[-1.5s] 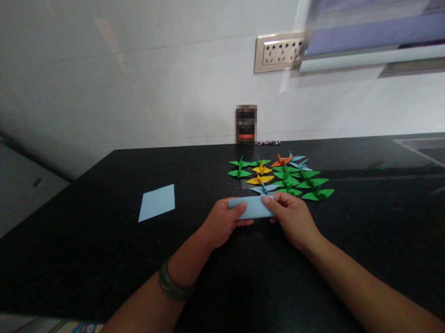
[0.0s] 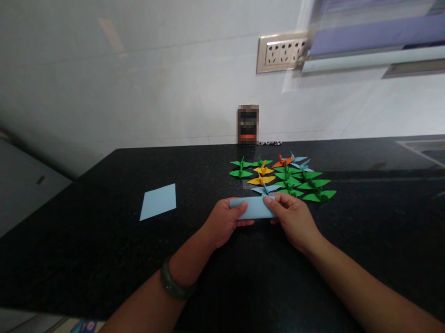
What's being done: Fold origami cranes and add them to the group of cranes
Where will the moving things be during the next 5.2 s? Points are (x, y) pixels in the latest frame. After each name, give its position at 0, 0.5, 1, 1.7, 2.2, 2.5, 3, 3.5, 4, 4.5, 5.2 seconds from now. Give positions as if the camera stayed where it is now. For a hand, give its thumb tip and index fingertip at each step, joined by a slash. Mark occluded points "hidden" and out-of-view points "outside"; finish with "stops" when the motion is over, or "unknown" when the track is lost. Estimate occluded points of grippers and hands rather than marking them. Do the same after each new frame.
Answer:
light blue folded origami paper: (253, 208) (257, 221) (255, 217) (260, 222) (261, 203) (259, 201) (254, 201) (276, 184) (240, 195) (241, 216) (258, 209)
left hand: (250, 203)/(253, 203) (261, 214)/(262, 220) (259, 218)/(252, 222) (256, 218)/(253, 225) (253, 207)/(248, 217) (251, 204)/(246, 214) (253, 206)/(250, 208) (234, 188)/(237, 198) (234, 191)/(233, 194) (239, 191)/(237, 198) (254, 204)/(260, 209)
right hand: (264, 197)/(266, 206) (261, 209)/(260, 213) (262, 210)/(262, 215) (264, 211)/(263, 215) (255, 213)/(258, 207) (253, 211)/(255, 212) (255, 208)/(260, 214) (273, 192)/(281, 197) (269, 193)/(276, 205) (251, 220)/(253, 227) (264, 203)/(264, 211)

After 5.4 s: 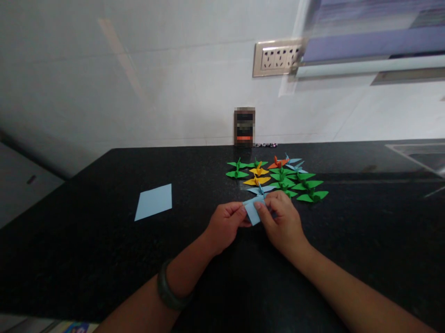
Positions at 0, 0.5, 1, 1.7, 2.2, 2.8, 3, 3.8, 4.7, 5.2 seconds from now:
light blue folded origami paper: (253, 209) (254, 209) (255, 211) (254, 215) (255, 218) (259, 227) (258, 227) (244, 208) (251, 217) (248, 212)
left hand: (254, 207)/(259, 211) (249, 208)/(260, 214) (250, 208)/(251, 224) (248, 209)/(252, 216) (251, 213)/(252, 218) (257, 221)/(254, 233) (256, 219)/(254, 232) (242, 205)/(237, 213) (249, 214)/(243, 219) (243, 204)/(238, 212)
right hand: (259, 203)/(261, 212) (257, 203)/(260, 214) (261, 201)/(262, 212) (257, 204)/(259, 213) (256, 205)/(254, 211) (258, 203)/(258, 214) (258, 203)/(258, 214) (252, 214)/(258, 202) (256, 241)/(245, 235) (259, 207)/(262, 213)

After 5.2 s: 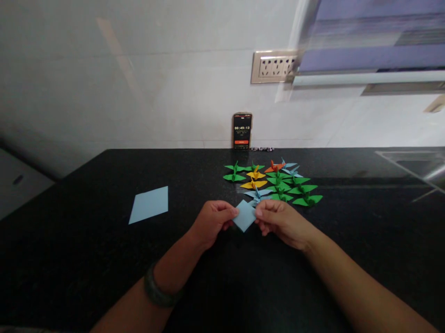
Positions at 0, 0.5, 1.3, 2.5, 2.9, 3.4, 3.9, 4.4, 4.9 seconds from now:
light blue folded origami paper: (244, 216) (250, 225) (250, 216) (255, 217) (250, 210) (248, 210) (251, 216) (251, 216) (256, 225)
left hand: (239, 208)/(235, 216) (245, 219)/(244, 227) (248, 213)/(250, 223) (254, 218)/(248, 228) (247, 214)/(246, 224) (248, 213)/(245, 223) (250, 217)/(248, 222) (248, 213)/(250, 221) (252, 219)/(254, 223)
right hand: (255, 211)/(258, 217) (246, 219)/(250, 225) (251, 208)/(250, 214) (249, 212)/(250, 209) (242, 219)/(244, 220) (242, 221)/(246, 227) (247, 215)/(253, 218) (252, 206)/(253, 217) (252, 208)/(251, 217)

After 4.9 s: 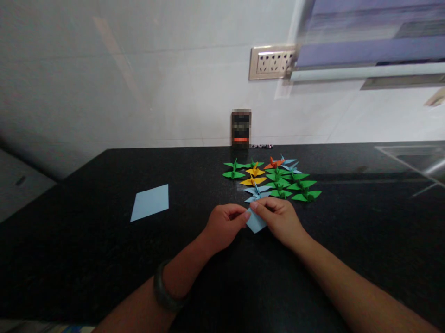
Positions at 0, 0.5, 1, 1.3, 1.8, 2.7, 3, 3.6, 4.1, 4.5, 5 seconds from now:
light blue folded origami paper: (255, 220) (249, 201) (252, 198) (249, 199) (246, 201) (245, 218) (247, 214) (241, 220) (240, 223) (238, 222) (241, 218)
left hand: (251, 214)/(254, 218) (242, 201)/(243, 205) (242, 202)/(244, 205) (238, 203)/(242, 198) (237, 203)/(241, 199) (248, 214)/(247, 214) (247, 210)/(247, 213) (243, 206)/(245, 210) (244, 205)/(244, 216) (242, 201)/(242, 214) (244, 205)/(243, 211)
right hand: (251, 204)/(251, 212) (246, 208)/(251, 215) (255, 199)/(256, 209) (255, 201)/(250, 207) (256, 202)/(247, 206) (248, 212)/(244, 211) (252, 204)/(246, 202) (257, 215)/(242, 213) (257, 219)/(239, 218) (257, 220)/(238, 218) (249, 210)/(247, 203)

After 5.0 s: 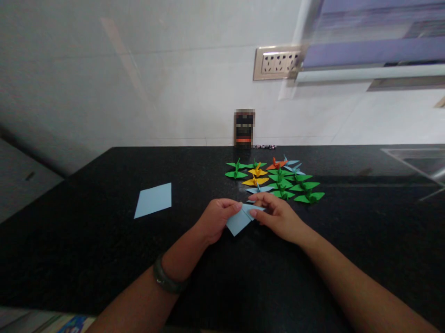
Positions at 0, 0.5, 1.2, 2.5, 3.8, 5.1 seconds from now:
left hand: (246, 205)/(245, 210) (247, 205)/(247, 211) (251, 213)/(246, 212) (242, 205)/(241, 211) (247, 209)/(241, 213) (246, 209)/(243, 217)
right hand: (251, 210)/(248, 203) (249, 212)/(254, 216) (246, 214)/(254, 219) (255, 203)/(259, 215) (249, 206)/(254, 220) (251, 212)/(257, 221)

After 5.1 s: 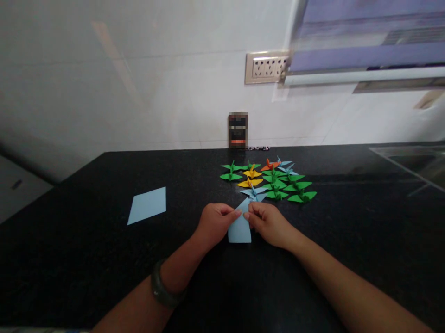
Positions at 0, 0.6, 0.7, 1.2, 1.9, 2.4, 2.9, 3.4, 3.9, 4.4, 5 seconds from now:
light blue folded origami paper: (241, 225) (244, 219) (245, 214) (245, 228) (244, 219) (238, 206) (241, 211) (244, 208) (244, 216) (239, 218) (240, 221)
left hand: (241, 211)/(238, 219) (237, 213)/(241, 217) (238, 214)/(242, 215) (247, 219)/(245, 228) (246, 213)/(247, 216) (234, 199)/(237, 205) (231, 193)/(242, 213) (242, 207)/(243, 207) (240, 206)/(243, 210) stops
right hand: (246, 214)/(252, 222) (250, 208)/(257, 217) (251, 207)/(257, 215) (241, 215)/(244, 211) (245, 209)/(251, 216) (241, 237)/(242, 194) (257, 207)/(248, 209) (248, 203)/(252, 189) (252, 206)/(245, 202) (251, 213)/(241, 210) (253, 214)/(239, 212)

